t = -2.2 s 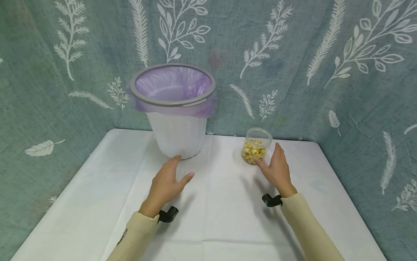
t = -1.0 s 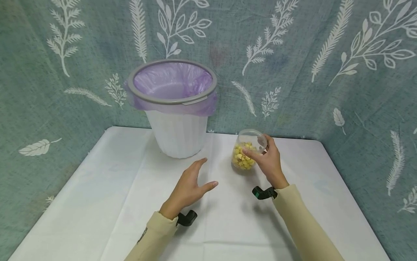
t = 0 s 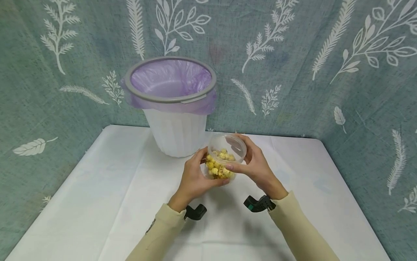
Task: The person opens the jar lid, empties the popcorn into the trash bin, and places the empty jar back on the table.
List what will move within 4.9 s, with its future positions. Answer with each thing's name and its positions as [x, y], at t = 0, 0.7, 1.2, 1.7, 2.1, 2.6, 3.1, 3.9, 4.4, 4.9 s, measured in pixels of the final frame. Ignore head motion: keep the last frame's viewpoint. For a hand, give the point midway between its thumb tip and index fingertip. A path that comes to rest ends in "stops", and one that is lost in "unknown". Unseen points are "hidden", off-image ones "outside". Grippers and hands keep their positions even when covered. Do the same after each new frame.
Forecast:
clear plastic jar: [222, 159] [213, 156] [219, 162] [216, 162] [218, 161] [220, 176] [215, 158] [219, 180] [217, 163] [219, 164]
clear round jar lid: [227, 146] [216, 143] [222, 149] [219, 148] [223, 150] [223, 161] [220, 147] [224, 164] [221, 150] [225, 152]
yellow popcorn: [220, 165] [211, 162] [217, 169] [213, 169] [213, 168] [216, 182] [210, 165] [217, 185] [214, 168] [216, 171]
left hand: [214, 164] [204, 161] [209, 167] [206, 166] [209, 166] [208, 178] [205, 164] [208, 180] [207, 168] [210, 169]
right hand: [220, 149] [224, 146] [220, 147] [221, 147] [219, 149] [220, 157] [218, 149] [217, 162] [224, 150] [220, 152]

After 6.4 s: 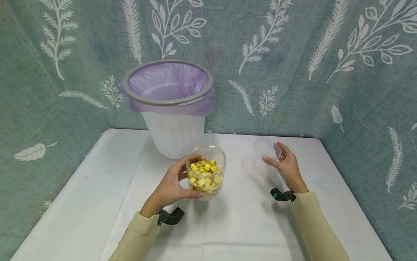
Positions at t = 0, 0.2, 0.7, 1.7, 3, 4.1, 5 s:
clear plastic jar: [206, 173] [206, 172] [204, 173] [203, 172] [173, 159] [134, 27] [155, 39]
clear round jar lid: [267, 150] [263, 157] [261, 165] [260, 166] hidden hidden hidden
yellow popcorn: [205, 177] [205, 177] [203, 178] [203, 177] [174, 166] [131, 38] [150, 47]
left hand: [195, 173] [194, 174] [194, 174] [192, 174] [163, 162] [121, 34] [139, 42]
right hand: [262, 149] [259, 153] [257, 162] [243, 121] [197, 79] stops

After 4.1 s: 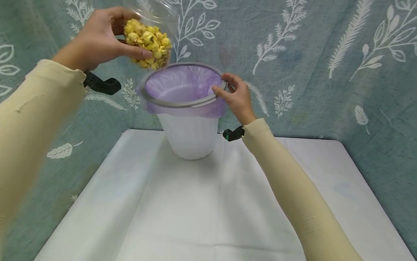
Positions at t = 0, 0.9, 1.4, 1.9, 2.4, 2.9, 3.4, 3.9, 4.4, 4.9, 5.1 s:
clear plastic jar: [150, 33] [170, 43] [172, 50] [173, 54] [173, 56] [173, 56] [174, 57] [175, 57] stops
yellow popcorn: [148, 44] [166, 51] [167, 55] [170, 59] [170, 61] [170, 61] [173, 65] [173, 65] [172, 66] [178, 71] [179, 73]
left hand: [139, 40] [155, 47] [158, 50] [158, 55] [158, 55] [160, 55] [163, 58] [161, 56] [164, 58] [164, 55] [161, 51]

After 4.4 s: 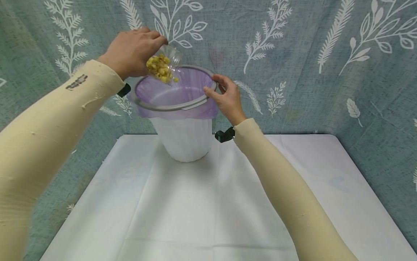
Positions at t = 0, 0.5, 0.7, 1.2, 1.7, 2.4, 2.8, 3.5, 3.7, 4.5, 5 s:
clear plastic jar: [164, 60] [165, 59] [165, 59] [167, 60] [169, 61] [170, 61] [171, 62] [174, 63] [174, 64] [174, 63] [173, 56]
yellow popcorn: [160, 69] [167, 74] [168, 75] [168, 78] [169, 79] [168, 78] [170, 77] [170, 74] [170, 73] hidden hidden
left hand: [151, 61] [151, 58] [148, 55] [149, 54] [152, 52] [160, 50] [161, 50] [167, 49] [169, 51] [164, 51] [155, 52]

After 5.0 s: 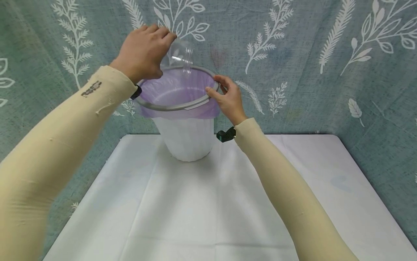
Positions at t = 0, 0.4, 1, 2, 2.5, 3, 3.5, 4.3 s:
clear plastic jar: [176, 57] [177, 49] [170, 50] [167, 49] [171, 65] [185, 124] [216, 185] [228, 204]
left hand: [159, 53] [162, 54] [160, 56] [158, 53] [162, 72] [178, 131] [207, 189] [217, 208]

